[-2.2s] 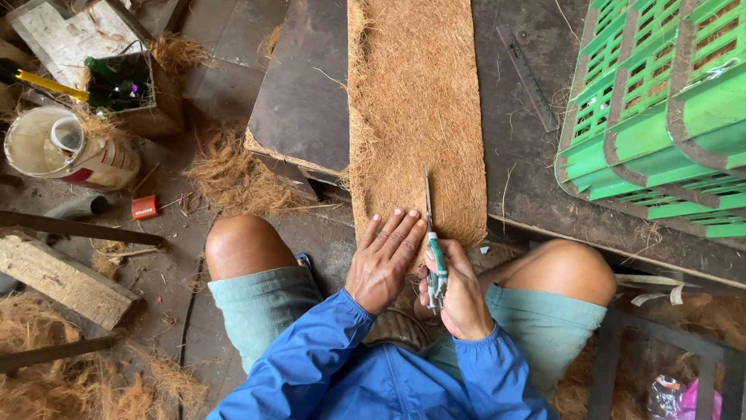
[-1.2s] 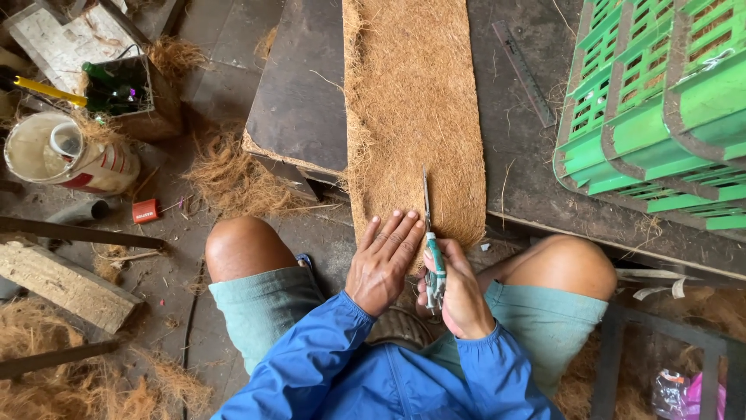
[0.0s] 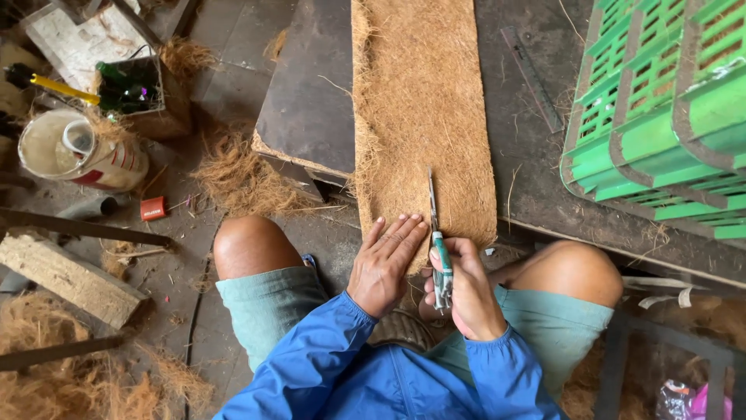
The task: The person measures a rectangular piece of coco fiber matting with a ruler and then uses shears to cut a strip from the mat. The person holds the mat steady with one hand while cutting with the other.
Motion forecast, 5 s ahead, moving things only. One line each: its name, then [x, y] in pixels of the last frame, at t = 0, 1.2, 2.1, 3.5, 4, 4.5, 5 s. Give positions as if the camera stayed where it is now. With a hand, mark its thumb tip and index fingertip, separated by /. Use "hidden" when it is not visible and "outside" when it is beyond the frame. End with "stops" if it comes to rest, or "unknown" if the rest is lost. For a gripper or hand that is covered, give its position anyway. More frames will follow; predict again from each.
green-handled metal shears: [438, 241] [442, 237] [434, 240] [431, 238] [431, 236] [430, 235] [455, 290]
left hand: [411, 252]/[427, 224] [413, 255]/[427, 228] [402, 256]/[421, 230] [403, 257]/[422, 231] [401, 259]/[423, 232] [400, 258]/[421, 232] [377, 256]/[397, 215]
right hand: [433, 252]/[433, 249] [450, 250]/[441, 240] [433, 254]/[430, 247] [433, 254]/[429, 248] [431, 244]/[429, 242] [429, 249]/[429, 246] [464, 310]/[451, 291]

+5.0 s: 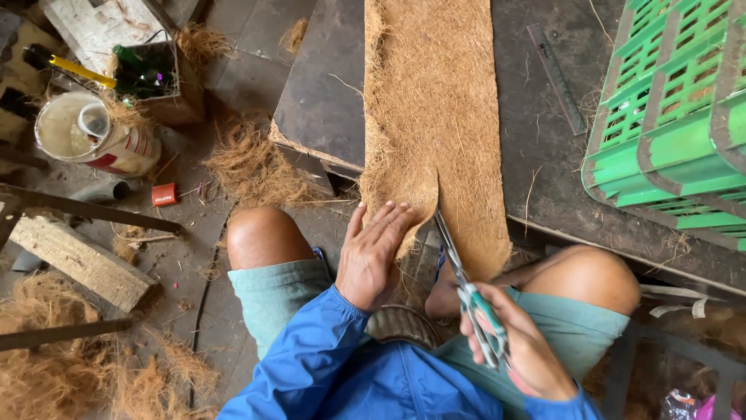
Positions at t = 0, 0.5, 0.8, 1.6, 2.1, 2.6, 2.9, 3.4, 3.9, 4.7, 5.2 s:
green-handled metal shears: [467, 292] [493, 354] [525, 373] [482, 310] [469, 308] [461, 285] [458, 227] [449, 201] stops
long brown coco fiber mat: [432, 131] [442, 142] [450, 153] [451, 148] [444, 141] [448, 140] [449, 127] [440, 113] [439, 114] stops
left hand: [391, 254]/[414, 214] [388, 235]/[403, 212] [396, 236]/[409, 217] [400, 257]/[417, 235] [408, 266]/[422, 243] [416, 278]/[429, 253] [424, 261]/[439, 234] [423, 247]/[443, 223] stops
right hand: [477, 313]/[463, 293] [510, 382]/[480, 341] [544, 408]/[519, 357] [491, 338]/[475, 313] [481, 331]/[460, 315] [465, 297]/[451, 287] [459, 236]/[449, 217] [446, 212]/[429, 198] [447, 211]/[428, 201] stops

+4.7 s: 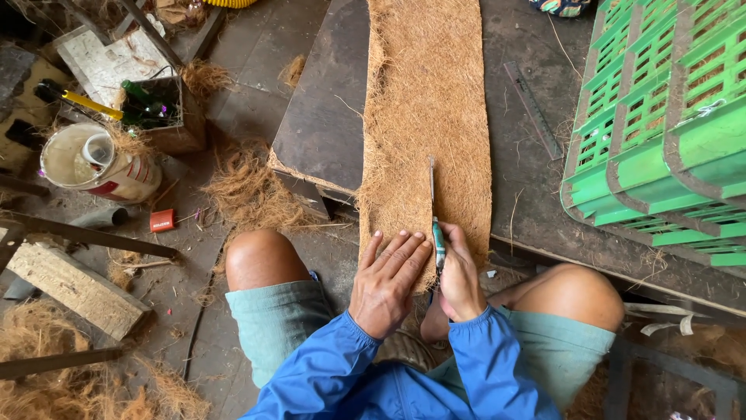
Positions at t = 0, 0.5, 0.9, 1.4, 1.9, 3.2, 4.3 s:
green-handled metal shears: [436, 225] [435, 225] [435, 225] [435, 224] [433, 218] [430, 217] [430, 208]
right hand: [436, 233]/[418, 226] [437, 236]/[420, 226] [438, 235]/[421, 225] [438, 234]/[421, 226] [436, 229]/[424, 222] [427, 225]/[421, 217] [430, 216]/[424, 212]

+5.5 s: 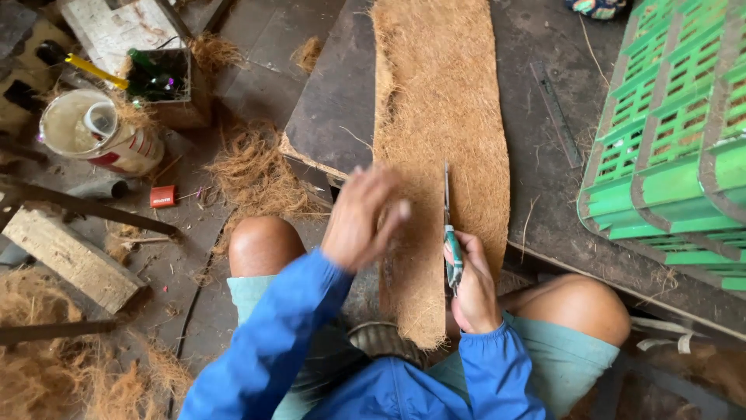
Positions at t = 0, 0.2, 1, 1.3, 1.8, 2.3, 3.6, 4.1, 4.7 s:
long brown coco fiber mat: [442, 157] [443, 155] [450, 151] [451, 150] [452, 149] [452, 150] [461, 157] [461, 156] [465, 149]
left hand: [408, 210]/[407, 182] [409, 153]/[400, 118] [413, 161]/[405, 124] [414, 164]/[408, 126] [415, 169]/[410, 130] [416, 169]/[410, 130] [421, 188]/[418, 151] [418, 189]/[417, 152] [449, 261]/[458, 234]
right hand: [449, 246]/[445, 234] [449, 247]/[446, 237] [454, 256]/[448, 243] [453, 262]/[449, 248] [456, 248]/[447, 237] [450, 255]/[448, 245] [459, 234]/[452, 229] [455, 240]/[452, 233] [458, 259]/[456, 246]

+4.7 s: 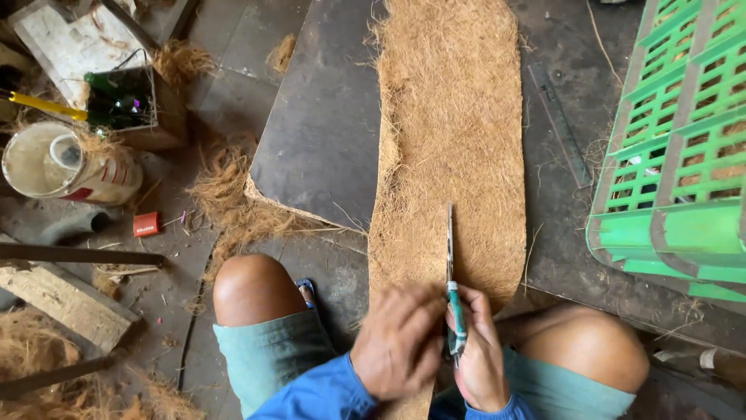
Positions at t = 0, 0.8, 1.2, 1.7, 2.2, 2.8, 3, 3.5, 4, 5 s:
green-handled metal shears: [452, 287] [452, 283] [450, 280] [452, 281] [452, 276] [450, 265] [451, 259] [452, 254] [450, 256] [452, 247]
long brown coco fiber mat: [450, 198] [457, 220] [457, 220] [456, 222] [451, 224] stops
left hand: [437, 338]/[446, 302] outside/[444, 410] outside/[443, 416] outside outside outside outside [404, 218]/[388, 169] [406, 192]/[390, 145] [407, 202]/[389, 146]
right hand: [452, 307]/[451, 287] [449, 305]/[450, 286] [449, 295]/[446, 282] [451, 299]/[450, 281] [451, 294]/[448, 281] [448, 284]/[449, 270] [450, 275]/[449, 263] [453, 273]/[452, 259] [448, 272]/[447, 262] [454, 264]/[446, 257]

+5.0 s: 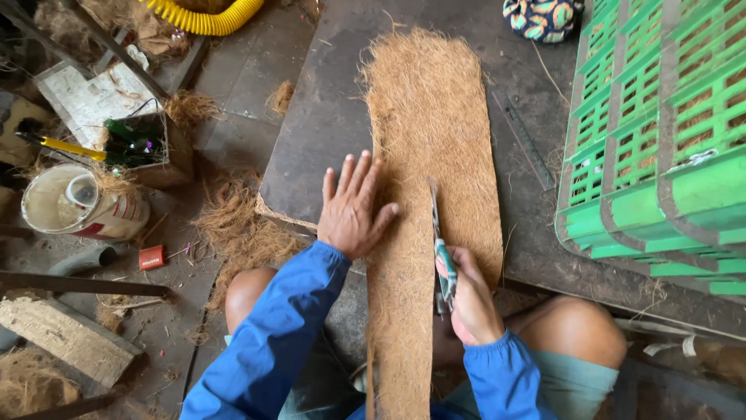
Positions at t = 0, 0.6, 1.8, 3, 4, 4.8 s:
green-handled metal shears: [441, 245] [440, 232] [437, 222] [438, 203] [438, 201] [435, 192]
left hand: [398, 206]/[380, 161] [411, 216]/[399, 176] [410, 217]/[397, 178] [413, 218]/[399, 178] [448, 270]/[413, 203] [449, 274]/[412, 206]
right hand: [443, 259]/[436, 256] [440, 241]/[432, 232] [438, 226]/[434, 223] [437, 206]/[438, 204] [435, 206]/[438, 207] [429, 194]/[432, 194]

